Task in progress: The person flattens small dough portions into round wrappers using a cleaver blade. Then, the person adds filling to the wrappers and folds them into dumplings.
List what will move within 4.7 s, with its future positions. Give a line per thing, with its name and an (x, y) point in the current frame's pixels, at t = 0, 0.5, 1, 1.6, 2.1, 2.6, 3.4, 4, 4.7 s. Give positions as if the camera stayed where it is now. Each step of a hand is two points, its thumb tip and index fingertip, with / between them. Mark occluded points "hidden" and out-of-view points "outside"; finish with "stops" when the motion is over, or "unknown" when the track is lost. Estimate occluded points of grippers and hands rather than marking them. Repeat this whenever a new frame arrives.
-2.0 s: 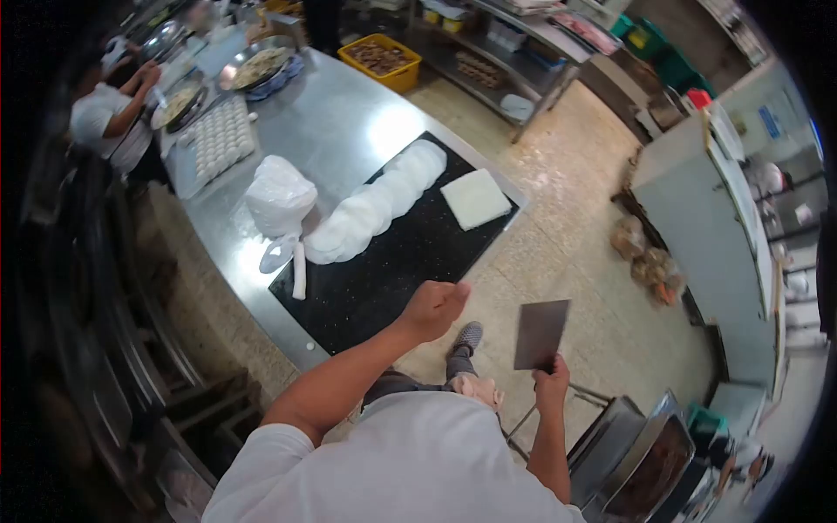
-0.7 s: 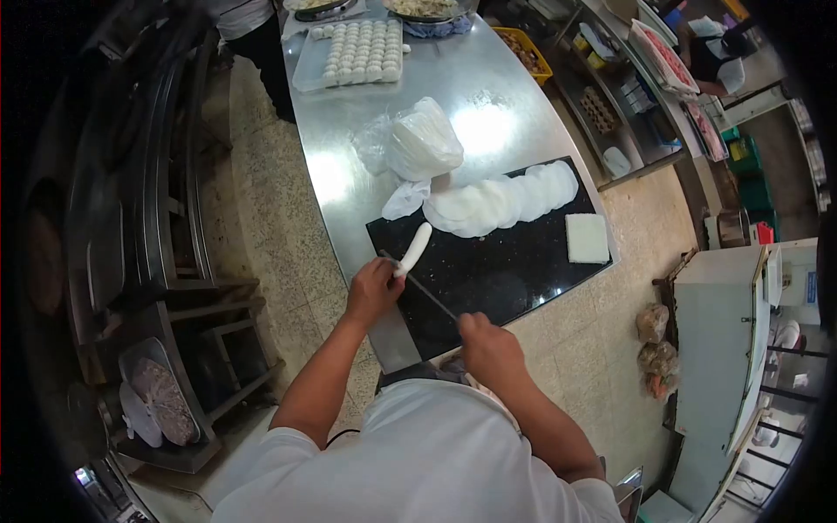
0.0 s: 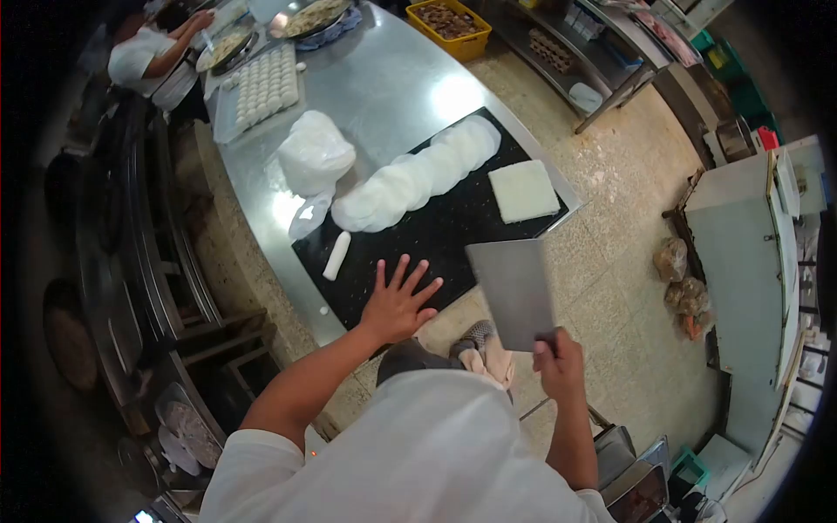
steel cleaver with black handle: (513, 294) (474, 268) (434, 307) (433, 324) (436, 325) (443, 325) (468, 278) (480, 302) (467, 289)
small dough portion / round wrapper: (338, 282) (374, 279) (415, 275) (415, 275) (415, 275) (415, 275) (415, 275) (413, 290) (340, 210)
left hand: (435, 310)/(435, 277) (457, 283)/(462, 248) (462, 297)/(483, 265) (449, 327)/(472, 303) (453, 335)/(474, 310) (461, 324)/(481, 294) (490, 276)/(511, 242) (427, 280)/(424, 267) (324, 207)/(319, 195)
right hand: (535, 336)/(539, 338) (490, 304)/(492, 309) (455, 327)/(465, 310) (441, 355)/(463, 336) (441, 351)/(465, 326) (444, 354)/(466, 332) (473, 307)/(498, 289) (489, 348)/(503, 343) (500, 322)/(508, 313)

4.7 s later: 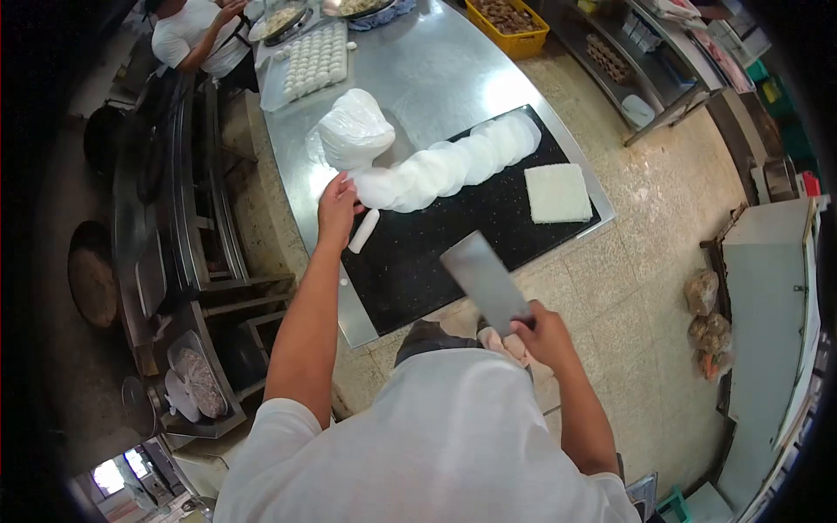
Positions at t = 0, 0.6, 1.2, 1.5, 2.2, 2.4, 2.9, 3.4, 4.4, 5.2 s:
steel cleaver with black handle: (485, 282) (482, 238) (405, 295) (540, 293) (445, 306) (461, 281) (461, 278) (463, 285) (471, 285) (465, 347)
left hand: (356, 183)/(354, 170) (355, 246)/(344, 240) (351, 264)/(343, 271) (447, 303)/(453, 276) (465, 303)/(490, 276) (487, 275)/(510, 242) (476, 281)/(505, 255) (483, 283)/(510, 257) (497, 281)/(522, 251) (457, 283)/(450, 269)
right hand: (512, 321)/(522, 314) (483, 285)/(486, 288) (436, 331)/(442, 328) (538, 341)/(540, 340) (458, 327)/(467, 318) (474, 305)/(489, 300) (461, 319)/(489, 307) (464, 325)/(492, 305) (477, 313)/(505, 302) (460, 386)/(483, 378)

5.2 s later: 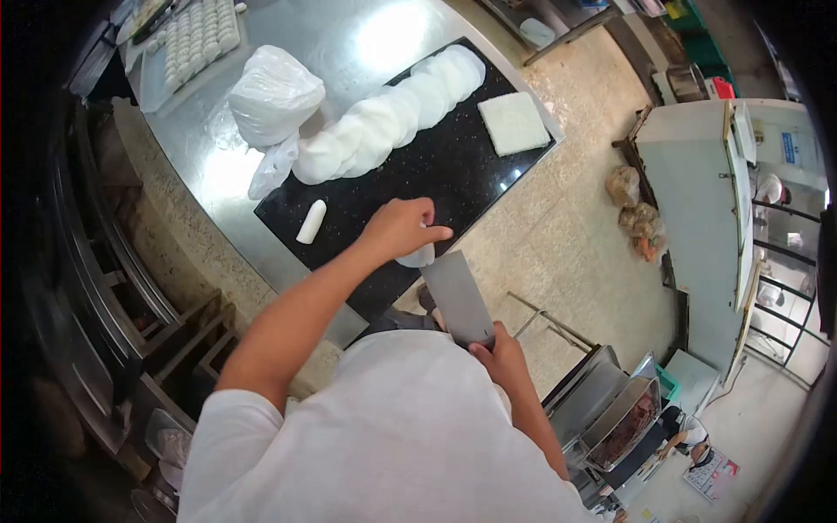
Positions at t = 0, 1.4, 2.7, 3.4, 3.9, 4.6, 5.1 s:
steel cleaver with black handle: (459, 299) (509, 156) (515, 144) (441, 271) (436, 262) (453, 256) (460, 253)
small dough portion / round wrapper: (417, 251) (299, 170) stops
left hand: (444, 237)/(425, 224) (312, 233)/(293, 224) (460, 228)/(466, 193) (461, 256)/(479, 222) (458, 252)/(479, 219) (472, 263)/(492, 233) (485, 257)/(503, 225)
right hand: (472, 339)/(489, 323) (506, 191)/(504, 198) (519, 173)/(512, 185) (455, 289)/(456, 260) (451, 284)/(464, 262) (459, 285)/(479, 263) (464, 287)/(481, 262)

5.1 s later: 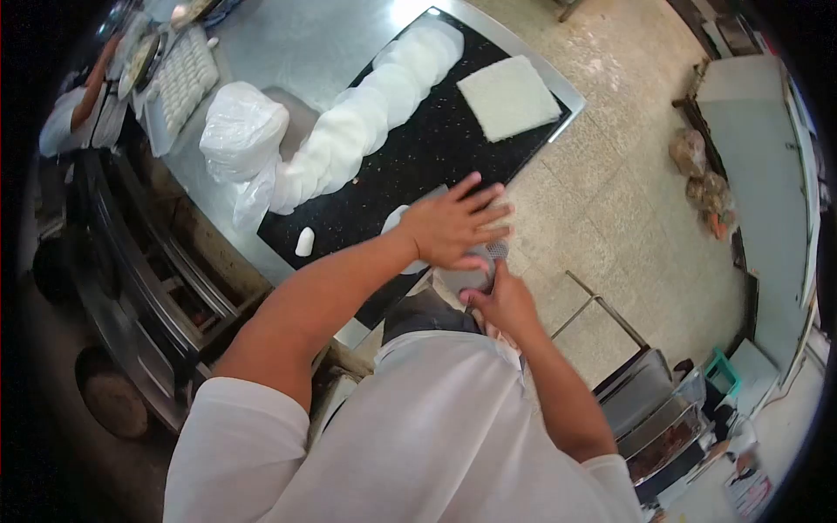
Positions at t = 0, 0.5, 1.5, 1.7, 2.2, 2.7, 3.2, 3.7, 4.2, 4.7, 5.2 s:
steel cleaver with black handle: (459, 259) (451, 260) (398, 239) (418, 261) (576, 111) (321, 281) (419, 272) (525, 129) (425, 251) (433, 230) (444, 226)
small dough portion / round wrapper: (402, 238) (402, 238) (395, 241) (348, 237) (282, 209) stops
left hand: (484, 264)/(507, 225) (466, 279)/(497, 244) (393, 239)/(391, 218) (327, 224)/(316, 196) (306, 248)/(287, 242) (303, 263)/(293, 259) (354, 280)/(341, 286) (456, 246)/(457, 200) (445, 235)/(463, 191) (451, 231)/(479, 190) (464, 226)/(487, 186)
right hand: (465, 296)/(490, 264) (450, 295)/(477, 276) (431, 278)/(444, 256) (461, 292)/(469, 272) (556, 159)/(548, 161) (371, 303)/(375, 296) (464, 313)/(473, 304) (534, 168)/(528, 181) (445, 263)/(456, 250) (451, 257)/(473, 228) (456, 264)/(484, 237)

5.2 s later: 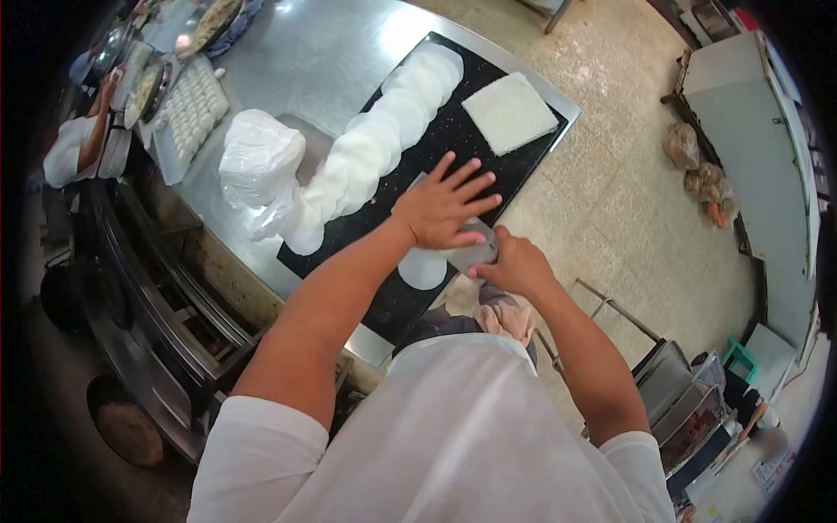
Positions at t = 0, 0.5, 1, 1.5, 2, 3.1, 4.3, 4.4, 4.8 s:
steel cleaver with black handle: (460, 238) (470, 237) (479, 240) (476, 237) (482, 310) (555, 114) (529, 263) (538, 263) (598, 168)
small dough portion / round wrapper: (422, 267) (422, 267) (422, 267) (422, 267) (421, 265) (300, 234) stops
left hand: (480, 236)/(498, 197) (487, 231)/(500, 189) (503, 234)/(516, 191) (497, 234)/(515, 190) (431, 247)/(418, 239) (331, 261)/(322, 256) (389, 307)/(377, 304) (418, 296)/(409, 274) (468, 273)/(474, 230)
right hand: (475, 274)/(499, 246) (484, 265)/(507, 236) (494, 268)/(515, 241) (487, 261)/(509, 236) (493, 353)/(509, 332) (553, 157)/(550, 163) (525, 307)/(530, 307) (534, 306)/(539, 305) (586, 204)/(575, 205)

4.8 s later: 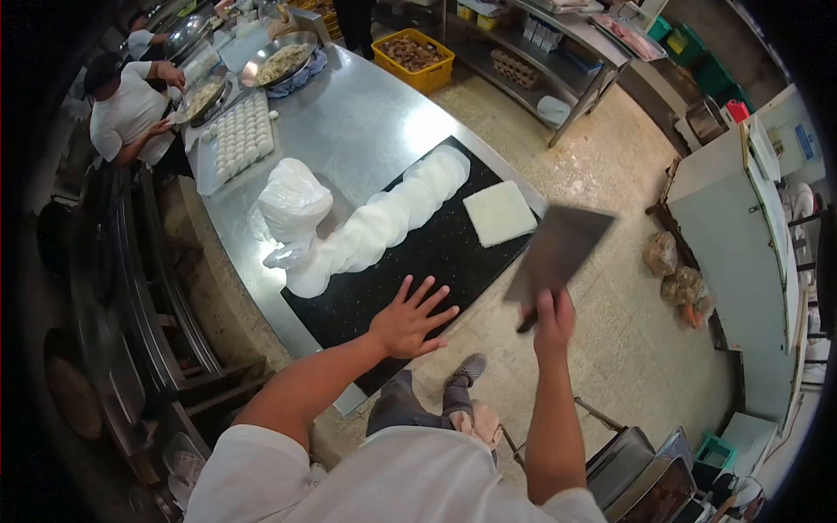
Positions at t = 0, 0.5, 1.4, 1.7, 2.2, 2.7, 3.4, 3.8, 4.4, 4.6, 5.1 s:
steel cleaver with black handle: (558, 256) (405, 366) (415, 350) (427, 319) (434, 317) (441, 320) (428, 339) (450, 303) (452, 329) (404, 302) (505, 315)
white dough log: hidden hidden hidden (402, 332) (402, 332) (402, 332) (402, 332) (402, 332) (393, 330) (395, 334) (453, 325)
left hand: (444, 341)/(454, 305) (425, 362)/(444, 333) (434, 351)/(459, 325) (446, 327)/(467, 298) (455, 322)/(475, 294) (462, 323)/(481, 293) (455, 343)/(475, 309) (471, 308)/(493, 274) (410, 311)/(405, 302) (403, 323)/(401, 312) (451, 344)/(455, 315)
right hand: (546, 284)/(538, 285) (428, 381)/(439, 375) (425, 377)/(447, 358) (436, 354)/(461, 331) (440, 347)/(468, 327) (447, 353)/(473, 332) (437, 368)/(457, 349) (454, 332)/(479, 315) (462, 371)/(479, 363) (426, 345)/(440, 332) (526, 346)/(534, 339)

